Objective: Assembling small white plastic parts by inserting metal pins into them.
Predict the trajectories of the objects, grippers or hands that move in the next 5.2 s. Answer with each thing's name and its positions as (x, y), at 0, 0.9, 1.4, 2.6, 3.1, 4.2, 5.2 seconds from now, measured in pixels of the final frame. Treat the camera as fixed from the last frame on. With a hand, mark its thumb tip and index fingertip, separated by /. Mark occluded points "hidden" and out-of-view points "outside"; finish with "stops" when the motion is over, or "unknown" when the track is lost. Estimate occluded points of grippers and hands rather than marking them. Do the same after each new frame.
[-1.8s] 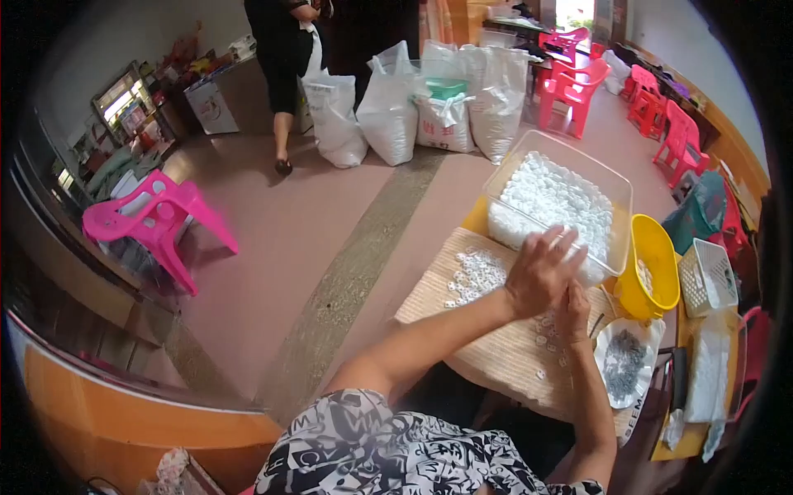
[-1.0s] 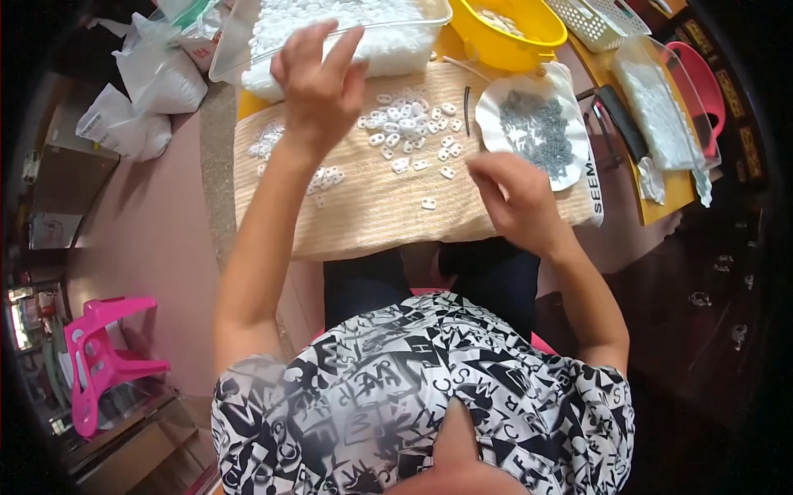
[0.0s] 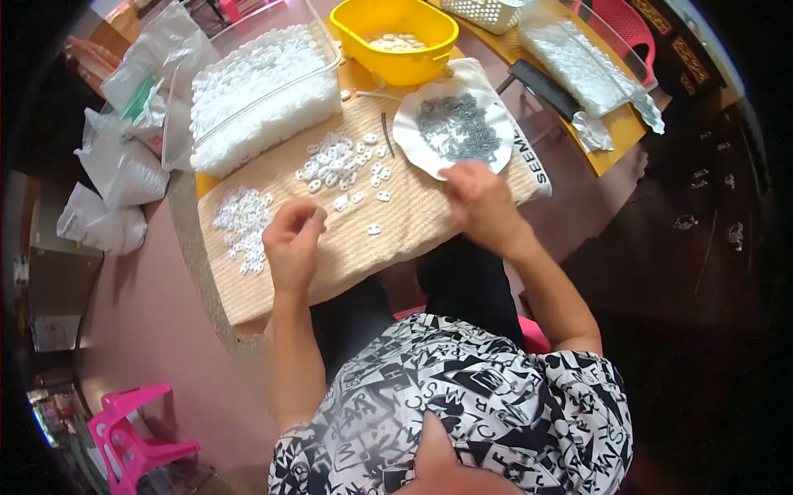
small white plastic insert: hidden (367, 235) (371, 242) (372, 245) (356, 221) (281, 211) (347, 228)
left hand: (321, 213)/(318, 209) (364, 241)/(363, 221) (369, 248)/(367, 232) (369, 248)/(367, 241) (353, 227)/(349, 219) (279, 216)/(274, 208) (345, 235)/(344, 222)
right hand: (453, 187)/(446, 175) (449, 136)/(441, 143) (386, 222)/(377, 227) (379, 239)/(382, 242) (367, 222)/(360, 209) (341, 166)/(338, 159) (390, 196)/(377, 191)

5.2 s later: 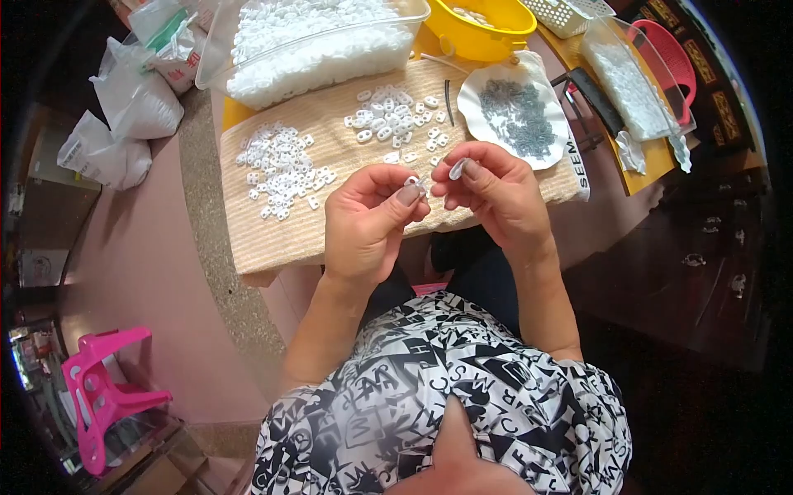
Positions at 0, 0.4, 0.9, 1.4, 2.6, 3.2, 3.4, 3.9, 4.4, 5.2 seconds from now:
small white plastic insert: (414, 184) (411, 185) (420, 192) (420, 195) (418, 220) (415, 216) (411, 224) (418, 227) (415, 211) (410, 205)
white oval plastic shell: (457, 168) (449, 173) (441, 179) (437, 182) (423, 212) (421, 207) (417, 215) (422, 217) (420, 200) (415, 197)
left hand: (411, 191)/(410, 177) (407, 187)/(407, 181) (419, 195)/(419, 187) (418, 198)/(419, 190) (421, 231)/(407, 214) (430, 230)/(412, 191) (426, 236)/(411, 203) (431, 237)/(416, 210) (424, 218)/(409, 191) (414, 217)/(409, 184)
right hand: (467, 161)/(451, 154) (466, 173)/(452, 159) (453, 186)/(445, 169) (449, 190)/(443, 170) (437, 222)/(434, 203) (437, 209)/(428, 199) (434, 216)/(426, 206) (434, 222)/(430, 214) (436, 200)/(427, 194) (430, 194)/(417, 183)

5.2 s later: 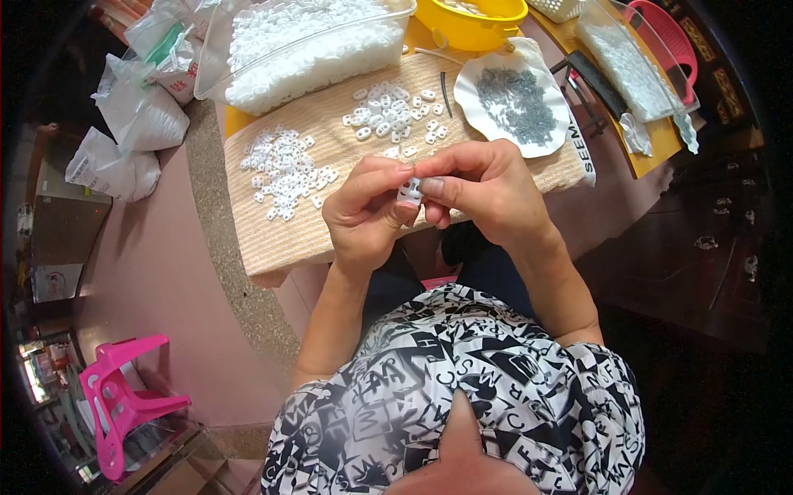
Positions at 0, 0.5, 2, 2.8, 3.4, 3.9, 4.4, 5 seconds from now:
small white plastic insert: hidden hidden hidden hidden (396, 170) (396, 173) (402, 172) (416, 165)
left hand: (413, 208)/(405, 176) (420, 216)/(407, 191) (353, 144)/(357, 134) (405, 159)/(406, 155) (388, 179)/(386, 158) (393, 180)/(390, 161) (399, 178)/(398, 164) (415, 173)/(414, 158)
right hand: (427, 184)/(414, 175) (425, 195)/(415, 187) (544, 81)/(545, 70) (520, 109)/(518, 108) (507, 102)/(503, 99) (510, 106)/(508, 103) (507, 95)/(504, 93) (515, 97)/(514, 98)

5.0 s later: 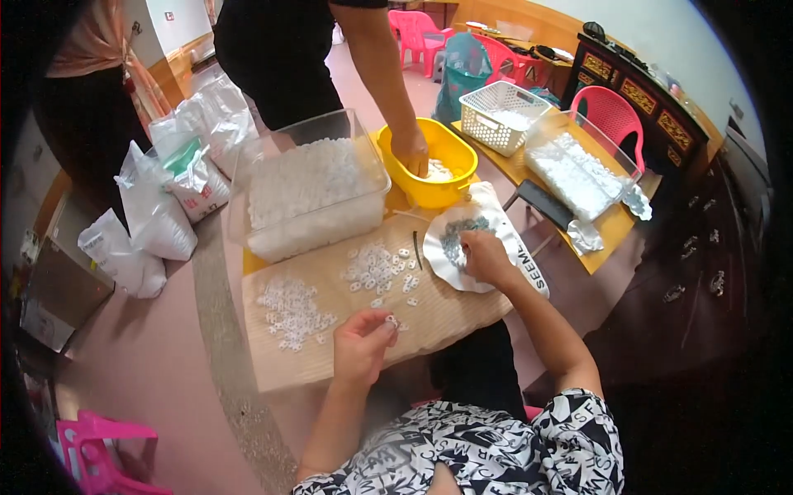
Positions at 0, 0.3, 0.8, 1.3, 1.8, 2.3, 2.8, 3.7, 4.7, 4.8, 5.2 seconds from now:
small white plastic insert: (392, 321) hidden hidden hidden hidden hidden hidden (400, 334) (399, 338) (399, 339) (378, 320)
left hand: (391, 327)/(390, 315) (393, 338)/(391, 329) (399, 333)/(396, 323) (399, 329)/(402, 319) (468, 264)/(468, 256) (468, 261)/(470, 258) (461, 247)/(461, 245) (396, 339)/(397, 327) (397, 340)/(397, 333) (397, 341)/(398, 334) (374, 326)/(372, 316)
right hand: (470, 249)/(470, 250) (460, 260)/(457, 260) (451, 251)/(452, 249) (459, 248)/(456, 246) (470, 257)/(469, 252) (472, 253)/(469, 250) (497, 236)/(493, 234) (411, 326)/(405, 328) (405, 335)/(406, 335) (405, 336)/(406, 336) (406, 311)/(401, 298)

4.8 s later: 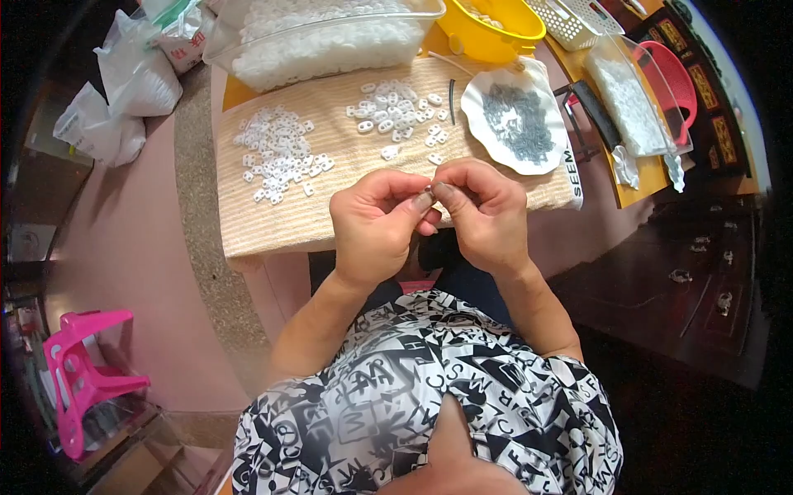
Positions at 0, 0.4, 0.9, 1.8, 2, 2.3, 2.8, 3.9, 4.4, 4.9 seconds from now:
small white plastic insert: (430, 191) (403, 159) (347, 141) (367, 149) (399, 164) (417, 178) (429, 187) (430, 188) hidden hidden
white oval plastic shell: hidden hidden hidden (419, 132) (440, 151) (451, 162) (450, 168) (464, 174) (454, 176) (454, 176)
left hand: (427, 193)/(429, 183) (396, 166)/(395, 153) (342, 147)/(342, 133) (361, 154)/(362, 140) (393, 169)/(395, 152) (410, 184)/(413, 168) (423, 193)/(427, 173) (425, 192)/(426, 174) unknown
right hand: (439, 188)/(441, 189) (445, 156)/(438, 138) (404, 129)/(402, 124) (431, 131)/(418, 122) (456, 151)/(433, 138) (463, 164)/(446, 154) (463, 174)/(454, 157) (473, 178)/(464, 158) (469, 180)/(460, 163) (465, 180)/(459, 163)

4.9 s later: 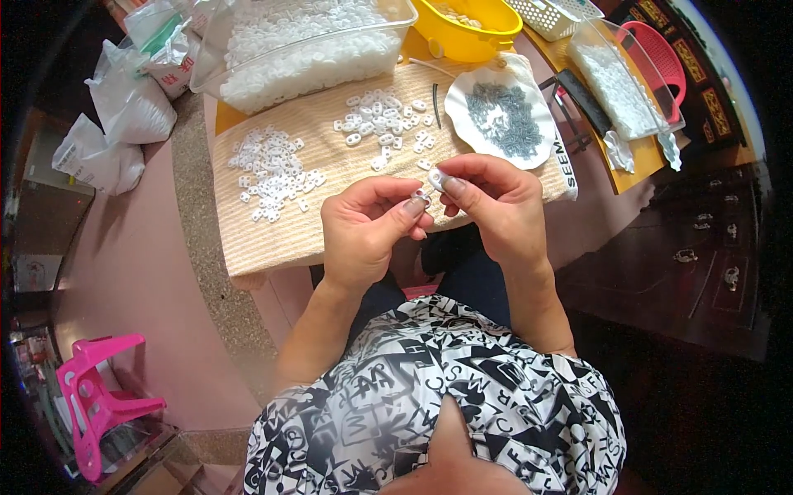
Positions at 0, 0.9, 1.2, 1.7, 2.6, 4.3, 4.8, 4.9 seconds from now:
small white plastic insert: hidden (421, 193) (425, 193) (424, 214) (420, 200) hidden hidden hidden
white oval plastic shell: (437, 179) (435, 178) (430, 184) (429, 206) (423, 194) hidden hidden hidden
right hand: (449, 182)/(441, 167) (449, 182)/(444, 165) (444, 191)/(439, 177) (441, 204)/(434, 191) (439, 198)/(430, 181) (513, 121)/(508, 112) (492, 133)/(490, 131) (494, 128)/(494, 129)

